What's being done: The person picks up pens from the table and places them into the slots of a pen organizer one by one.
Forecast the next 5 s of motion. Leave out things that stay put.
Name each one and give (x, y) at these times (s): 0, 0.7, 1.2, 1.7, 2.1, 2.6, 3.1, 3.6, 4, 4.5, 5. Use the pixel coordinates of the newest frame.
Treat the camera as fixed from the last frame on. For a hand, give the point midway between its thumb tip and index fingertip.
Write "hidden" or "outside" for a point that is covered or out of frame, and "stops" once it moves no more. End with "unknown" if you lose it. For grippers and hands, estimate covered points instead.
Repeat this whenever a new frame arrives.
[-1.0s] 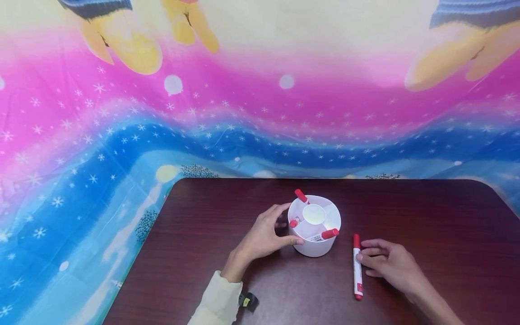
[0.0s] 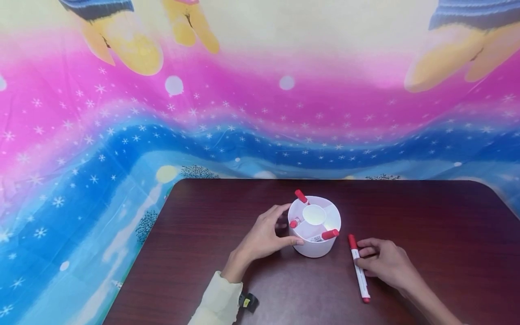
white marker with red cap: (359, 268) (359, 268) (361, 258) (363, 233) (367, 218) (365, 204) (358, 196) (353, 198) (350, 201) (348, 201) (345, 202)
right hand: (359, 254) (356, 255) (361, 243) (364, 221) (369, 204) (371, 189) (364, 187) (360, 189) (357, 189) (354, 190) (350, 192)

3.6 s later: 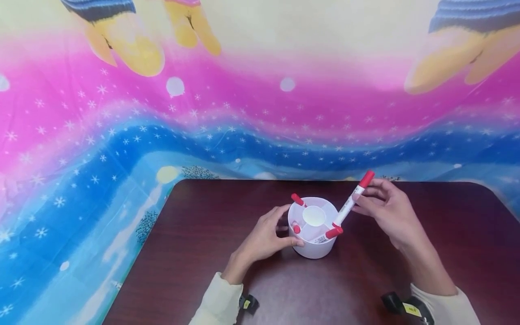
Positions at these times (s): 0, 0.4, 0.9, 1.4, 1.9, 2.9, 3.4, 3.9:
white marker with red cap: (353, 200) (350, 202) (348, 202) (345, 203) (342, 204) (340, 205) (331, 215) (331, 215)
right hand: (360, 190) (357, 190) (354, 191) (350, 193) (347, 195) (344, 196) (345, 194) (352, 189)

